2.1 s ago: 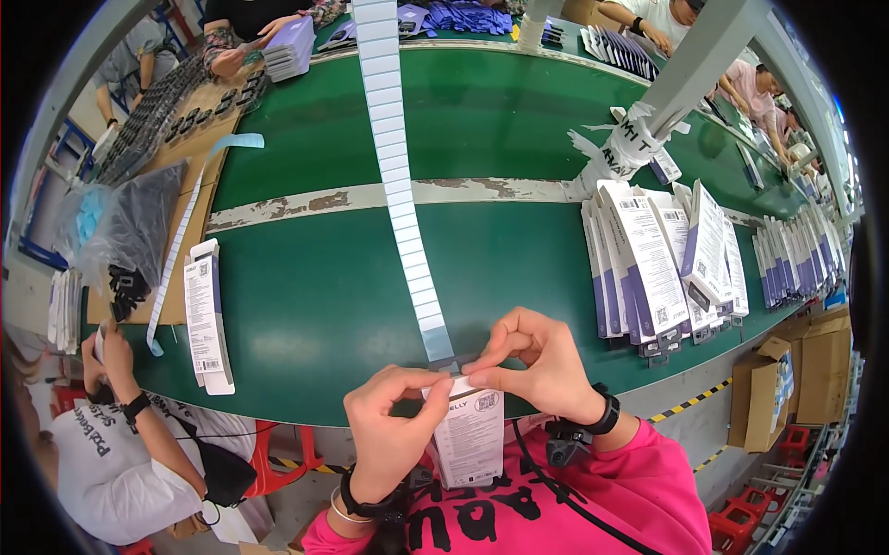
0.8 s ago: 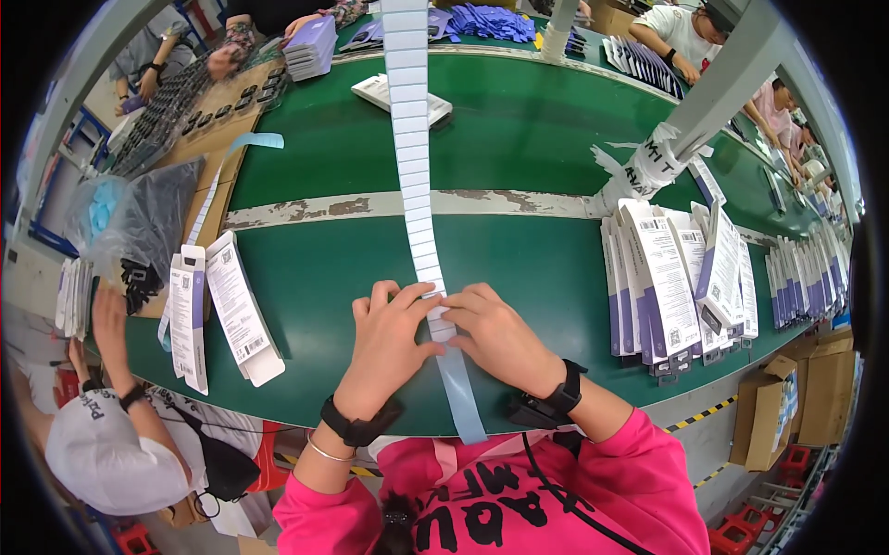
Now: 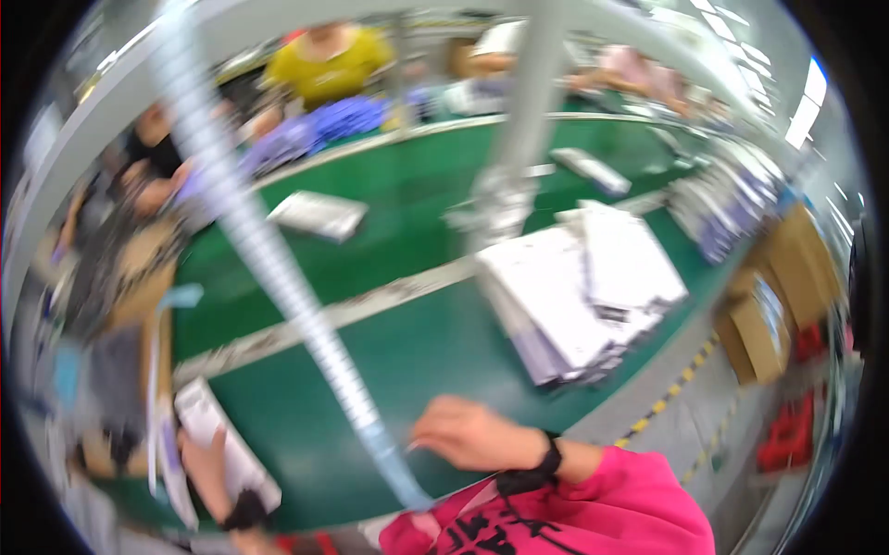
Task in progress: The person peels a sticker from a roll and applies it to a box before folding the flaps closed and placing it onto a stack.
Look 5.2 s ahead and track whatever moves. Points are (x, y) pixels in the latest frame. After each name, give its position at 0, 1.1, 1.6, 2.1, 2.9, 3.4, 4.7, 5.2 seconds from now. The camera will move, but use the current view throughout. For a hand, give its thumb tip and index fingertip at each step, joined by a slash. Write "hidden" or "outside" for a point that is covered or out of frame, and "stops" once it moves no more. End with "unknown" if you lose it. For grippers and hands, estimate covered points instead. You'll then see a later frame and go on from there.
white and purple smartwatch box: (226, 444) (455, 478) (379, 466) (383, 479) (368, 487) (373, 484) (401, 496) (406, 496)
left hand: (221, 432)/(192, 425) (423, 481)/(368, 440) (426, 477)/(374, 440) (410, 458)/(367, 425) (395, 435)/(393, 435) (401, 444)/(379, 428) (414, 472)/(408, 467) (418, 495)/(401, 479)
right hand: (424, 443)/(420, 437) (439, 460)/(395, 440) (414, 439)/(395, 415) (411, 444)/(380, 434) (410, 446)/(371, 425) (403, 418)/(418, 397) (431, 462)/(441, 448) (454, 479)/(452, 475)

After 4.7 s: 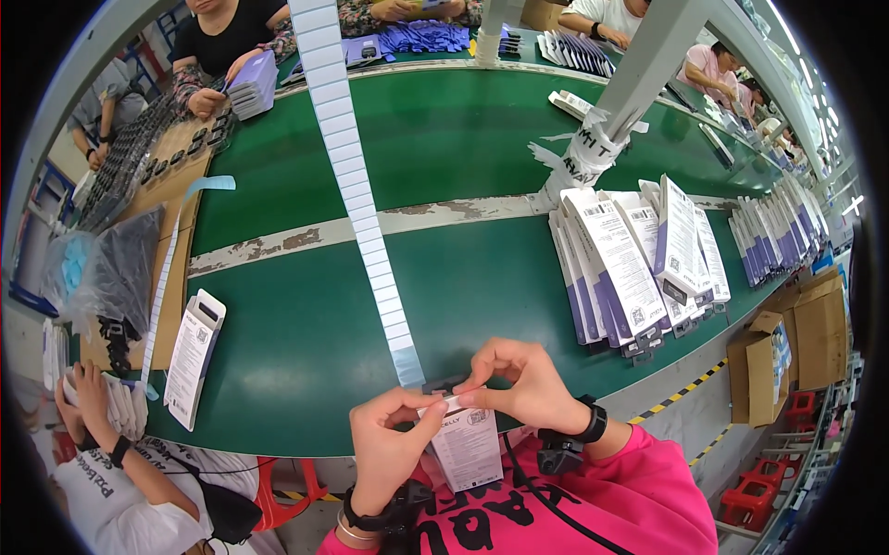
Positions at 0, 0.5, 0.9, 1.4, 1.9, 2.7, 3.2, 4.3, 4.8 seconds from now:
white and purple smartwatch box: (465, 438) (462, 448) (304, 163) (607, 101) stops
white and purple smartwatch box: hidden hidden (169, 349) (169, 349) (181, 335) (421, 422) (443, 430) (507, 452) (503, 458)
long strip of white stickers on blue backing: (356, 194) (356, 194) (356, 194) (356, 234) (457, 131) stops
left hand: (442, 409)/(437, 402) (438, 435)/(425, 415) (304, 297)/(281, 267) (401, 360)/(397, 327) (208, 330)/(159, 296) (450, 427)/(414, 377) (413, 410)/(410, 392) (411, 429)/(408, 420) (429, 445)/(423, 424)
right hand: (464, 402)/(479, 387) (482, 425)/(483, 420) (441, 364)/(433, 343) (426, 361)/(413, 349) (464, 374)/(450, 357) (429, 375)/(442, 326) (462, 394)/(450, 386) (459, 426)/(466, 415) (469, 432)/(474, 427)

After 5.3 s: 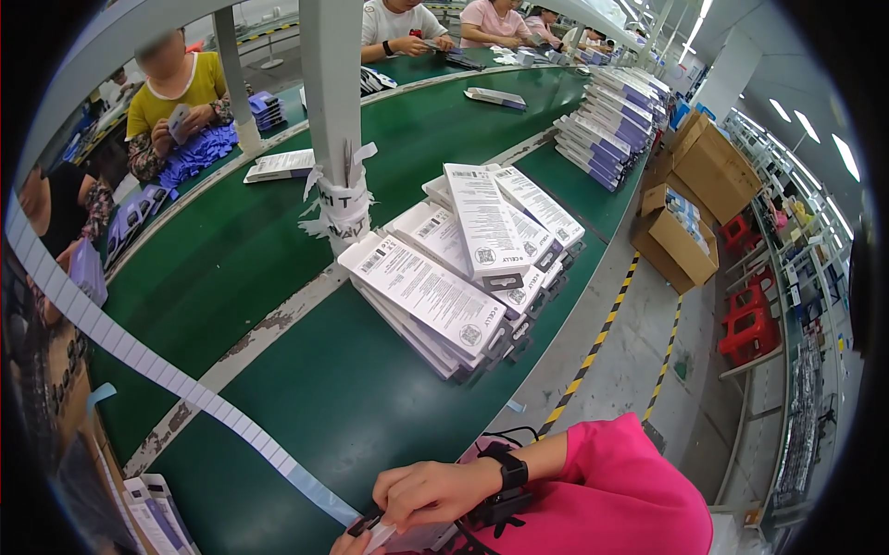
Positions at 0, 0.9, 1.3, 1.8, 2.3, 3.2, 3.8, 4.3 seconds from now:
white and purple smartwatch box: (410, 536) (360, 541) (284, 371) (499, 205) (483, 224) stops
white and purple smartwatch box: (485, 222) (478, 220) (522, 187) (516, 190) (506, 197) (471, 227) stops
white and purple smartwatch box: (153, 518) (153, 518) (153, 518) (153, 518) (153, 518) outside (291, 485) (286, 547)
long strip of white stickers on blue backing: (153, 365) (153, 365) (153, 365) (153, 365) (153, 365) (202, 385) (211, 385) (211, 385)
left hand: (377, 546)/(365, 534) (308, 551)/(253, 523) (332, 480)/(311, 432) (541, 245)/(499, 242) (496, 371)/(478, 340) outside/(193, 512) (259, 459)/(256, 437) (342, 528)/(280, 499)
right hand: (404, 527)/(404, 526) (458, 289)/(473, 236) (548, 238)/(543, 197) (554, 182)/(529, 174) (545, 187)/(526, 167) (314, 457)/(288, 447) (324, 434)/(317, 435) (298, 516)/(253, 499)

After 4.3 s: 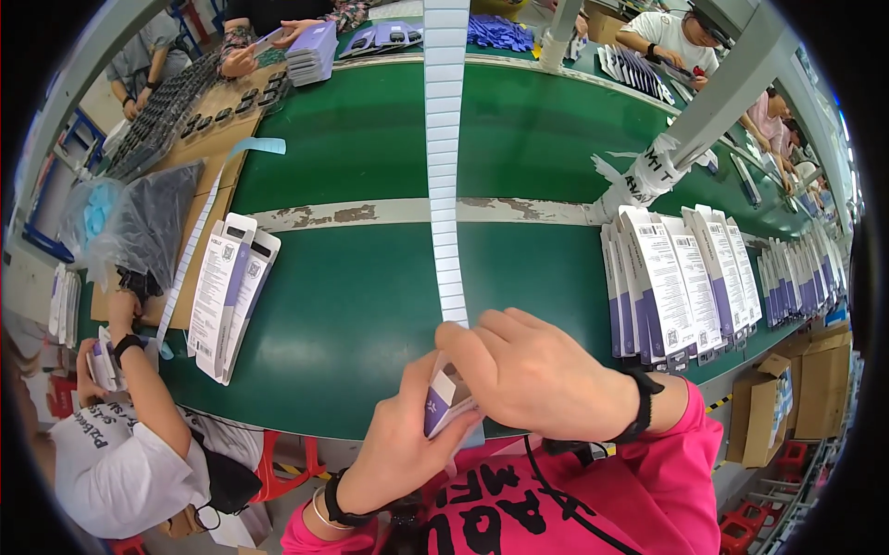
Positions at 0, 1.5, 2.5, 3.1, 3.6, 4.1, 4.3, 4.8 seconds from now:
white and purple smartwatch box: (450, 402) (490, 435) (584, 140) (614, 147) stops
white and purple smartwatch box: (218, 289) (218, 289) (209, 288) (425, 333) (459, 357) (487, 400) (479, 405) (492, 434)
long strip of white stickers on blue backing: (443, 211) (443, 211) (443, 211) (428, 200) (439, 208) stops
left hand: (475, 415)/(444, 352) (464, 414)/(461, 398) (251, 283)/(204, 230) (411, 257)/(444, 258) (463, 343)/(417, 280) (490, 411)/(470, 346) (478, 418)/(448, 361) (467, 407)/(463, 387)
right hand: (465, 379)/(451, 335) (486, 407)/(485, 385) (630, 221)/(651, 192) (465, 323)/(458, 305) (552, 344)/(541, 322) (497, 363)/(497, 315) (500, 353)/(516, 329) (508, 403)/(514, 390)

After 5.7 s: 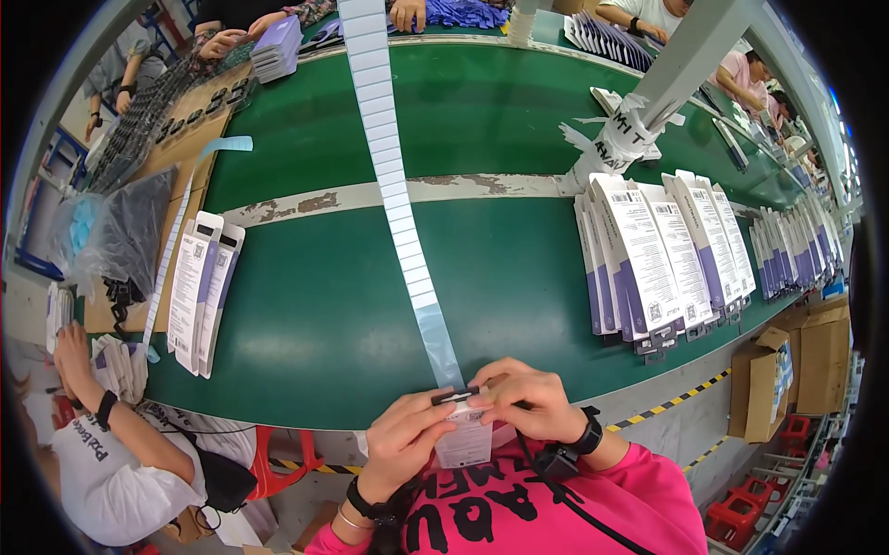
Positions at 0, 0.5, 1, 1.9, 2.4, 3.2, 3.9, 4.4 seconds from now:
white and purple smartwatch box: (464, 430) (674, 229) (656, 240) stops
white and purple smartwatch box: (193, 284) (193, 276) (333, 320) (425, 382) (440, 394) (468, 424) (474, 431) (519, 152)
left hand: (452, 425)/(446, 404) (210, 277)/(174, 239) (302, 261)/(336, 251) (454, 398)/(420, 320) (440, 401)/(416, 360) (445, 397)/(444, 382) (453, 428)/(448, 409) (216, 276)/(194, 245)
right hand: (486, 410)/(492, 413) (708, 327)/(715, 300) (454, 300)/(440, 276) (461, 364)/(399, 311) (463, 379)/(457, 349) (472, 390)/(471, 367) (479, 417)/(473, 399) (565, 180)/(580, 151)

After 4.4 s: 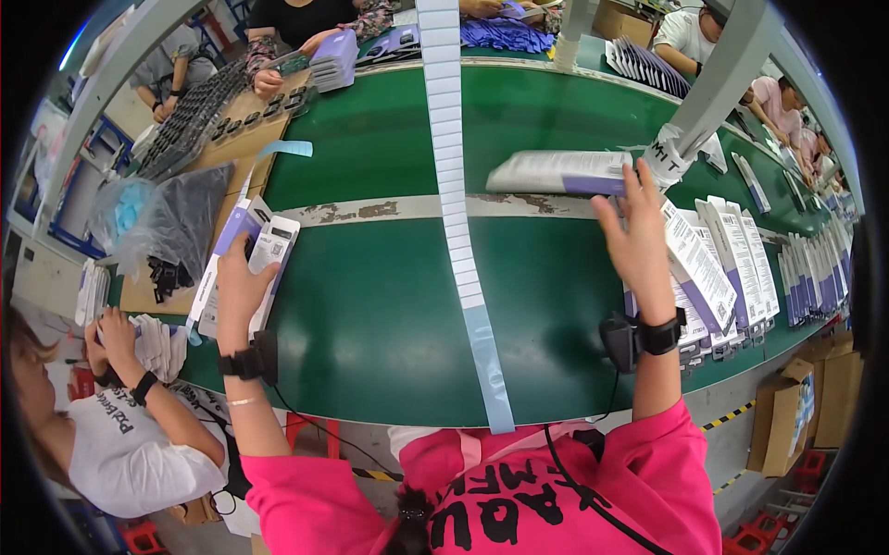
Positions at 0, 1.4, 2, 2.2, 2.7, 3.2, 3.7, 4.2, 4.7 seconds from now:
white and purple smartwatch box: (567, 173) (709, 183) stops
white and purple smartwatch box: (226, 264) (412, 316) (455, 335) (465, 365) (475, 378) (479, 380) (485, 392) (485, 387) (471, 384)
long strip of white stickers on blue backing: (453, 205) (453, 205) (439, 193) (443, 204) (456, 228) (448, 215) (448, 215) (448, 215) (463, 209)
left hand: (271, 267)/(252, 236) (370, 261)/(419, 262) (426, 267)/(459, 270) (435, 304)/(468, 302) (425, 302)/(458, 295) (425, 296)/(455, 288) (431, 312)/(462, 304) (439, 321)/(473, 316) (420, 331)/(462, 321)
right hand: (605, 201)/(619, 175) (618, 278)/(623, 260) (493, 336)/(480, 318) (498, 370)/(488, 337) (560, 464)/(544, 443) (521, 398)/(513, 384) (605, 417)/(609, 402) (714, 448)/(709, 446) (530, 409)/(557, 406)

